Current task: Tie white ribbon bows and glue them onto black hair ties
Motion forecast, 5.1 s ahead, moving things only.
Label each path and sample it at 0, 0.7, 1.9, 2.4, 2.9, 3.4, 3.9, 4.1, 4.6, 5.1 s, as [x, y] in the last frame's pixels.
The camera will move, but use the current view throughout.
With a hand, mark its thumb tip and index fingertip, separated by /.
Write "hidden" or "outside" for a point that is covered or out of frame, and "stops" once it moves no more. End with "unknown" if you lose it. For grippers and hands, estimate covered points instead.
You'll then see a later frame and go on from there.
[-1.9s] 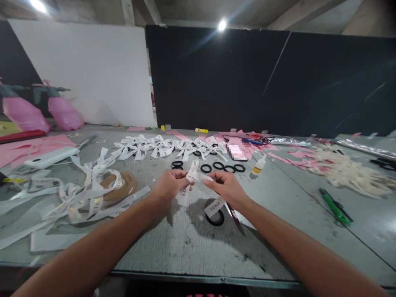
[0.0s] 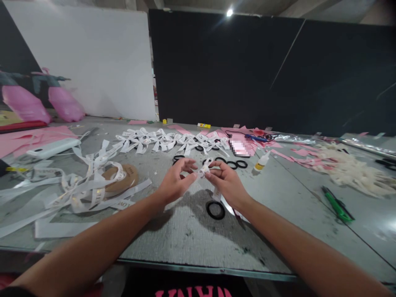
white printed ribbon bow: [203, 171] [202, 172] [202, 176] [202, 175] [199, 171] [199, 171] [193, 165] [195, 166] [200, 168] [206, 163]
left hand: [197, 174]/[197, 165] [200, 172]/[196, 175] [196, 170]/[196, 177] [200, 168]/[197, 177] [193, 161]/[192, 170] [203, 174]/[200, 169] [194, 165]/[190, 164] [197, 169]/[194, 166] [196, 165]/[194, 174] [191, 165]/[189, 173]
right hand: [206, 173]/[208, 167] [208, 171]/[210, 160] [202, 175]/[204, 176] [205, 173]/[205, 168] [208, 170]/[204, 165] [208, 169]/[206, 166] [201, 180]/[207, 161] [201, 180]/[205, 161] [206, 170]/[205, 172] [216, 162]/[213, 163]

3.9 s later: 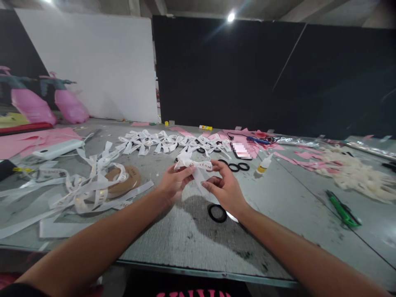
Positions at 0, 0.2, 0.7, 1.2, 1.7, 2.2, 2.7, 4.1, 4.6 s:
white printed ribbon bow: [196, 167] [198, 169] [202, 170] [208, 166] [206, 172] [208, 172] [203, 168] [228, 98] [221, 94]
left hand: [197, 167]/[192, 166] [200, 171]/[196, 168] [198, 167]/[196, 176] [194, 167]/[191, 175] [203, 174]/[198, 156] [210, 175]/[206, 184] [195, 161]/[193, 171] [237, 92]/[233, 97] [226, 84]/[220, 93]
right hand: [204, 182]/[209, 163] [203, 182]/[207, 163] [208, 172]/[207, 174] [218, 164]/[215, 165] [210, 172]/[208, 168] [211, 170]/[211, 167] [214, 166]/[209, 164] [243, 94]/[253, 75] [229, 115]/[243, 85]

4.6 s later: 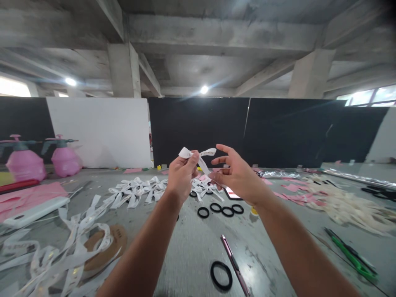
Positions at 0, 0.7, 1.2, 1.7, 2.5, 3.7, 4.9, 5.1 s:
white printed ribbon bow: [199, 157] [209, 162] [196, 164] [208, 164] [213, 164] [214, 160] [208, 162] [207, 164]
left hand: [201, 152]/[199, 155] [205, 153]/[210, 158] [184, 146]/[191, 154] [217, 169]/[210, 150] [218, 171]/[217, 164] [212, 160]/[211, 170] [206, 154]/[210, 158] [200, 152]/[204, 159]
right hand: [208, 173]/[215, 147] [212, 161]/[208, 158] [206, 165]/[202, 162] [212, 161]/[206, 161] [213, 163]/[211, 158] [213, 159]/[211, 159] [210, 160]/[207, 166] [212, 163]/[206, 160]

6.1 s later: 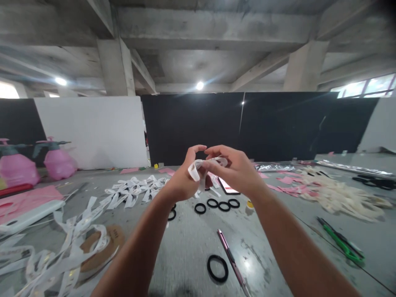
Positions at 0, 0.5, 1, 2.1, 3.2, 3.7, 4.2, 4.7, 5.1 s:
white printed ribbon bow: [202, 167] [210, 158] [211, 161] [206, 163] [195, 156] [193, 155] [191, 152] [202, 156] [200, 160]
left hand: [211, 168]/[205, 149] [213, 169]/[215, 158] [220, 174]/[210, 185] [207, 155]/[206, 164] [198, 154]/[197, 152] [195, 153]/[194, 153] [193, 150]/[191, 150] [205, 156]/[202, 160] [195, 145]/[192, 157]
right hand: [203, 162]/[203, 155] [207, 159]/[213, 172] [209, 158]/[213, 170] [211, 164]/[208, 162] [200, 166]/[205, 172] [199, 169]/[207, 175] [198, 171]/[205, 177] [202, 154]/[199, 167] [202, 158]/[196, 160]

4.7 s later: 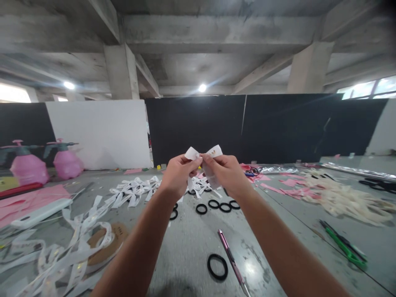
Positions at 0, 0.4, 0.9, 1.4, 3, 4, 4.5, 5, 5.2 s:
white printed ribbon bow: [202, 158] [200, 161] [203, 157] [204, 161] [168, 242] [171, 252] [171, 252] [171, 252] [171, 256]
left hand: [205, 157]/[202, 161] [195, 147]/[193, 159] [207, 156]/[208, 156] [210, 169]/[205, 159] [170, 256]/[159, 248] [164, 276]/[165, 256] [163, 278]/[165, 256] [162, 277]/[165, 262] [162, 276]/[169, 262]
right hand: [202, 156]/[199, 168] [202, 159]/[197, 161] [206, 155]/[200, 155] [209, 154]/[209, 156] [196, 195]/[192, 182] unknown

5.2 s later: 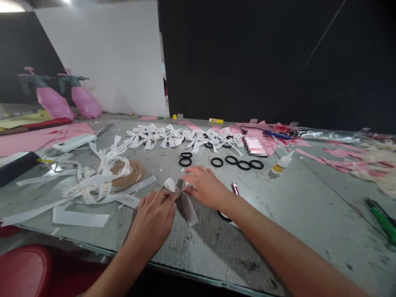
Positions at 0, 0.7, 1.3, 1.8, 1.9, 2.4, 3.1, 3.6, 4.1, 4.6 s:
white printed ribbon bow: [180, 192] [175, 198] [175, 194] [174, 193] [174, 193] [171, 192] [168, 194] [176, 180] [186, 178] [179, 180]
left hand: [172, 205]/[178, 196] [178, 199]/[175, 206] [173, 197]/[175, 208] [169, 197]/[173, 207] [169, 197]/[174, 205] [170, 190]/[173, 190] [168, 185]/[168, 192] [180, 183]/[182, 189] [180, 197]/[185, 206] [187, 202]/[184, 182]
right hand: [185, 188]/[182, 181] [177, 198]/[175, 196] [178, 193]/[178, 195] [178, 190]/[178, 192] [178, 189]/[178, 190] [175, 196]/[174, 192] [175, 201]/[175, 209] [178, 186]/[177, 190] [183, 181]/[184, 187] [178, 189]/[176, 190]

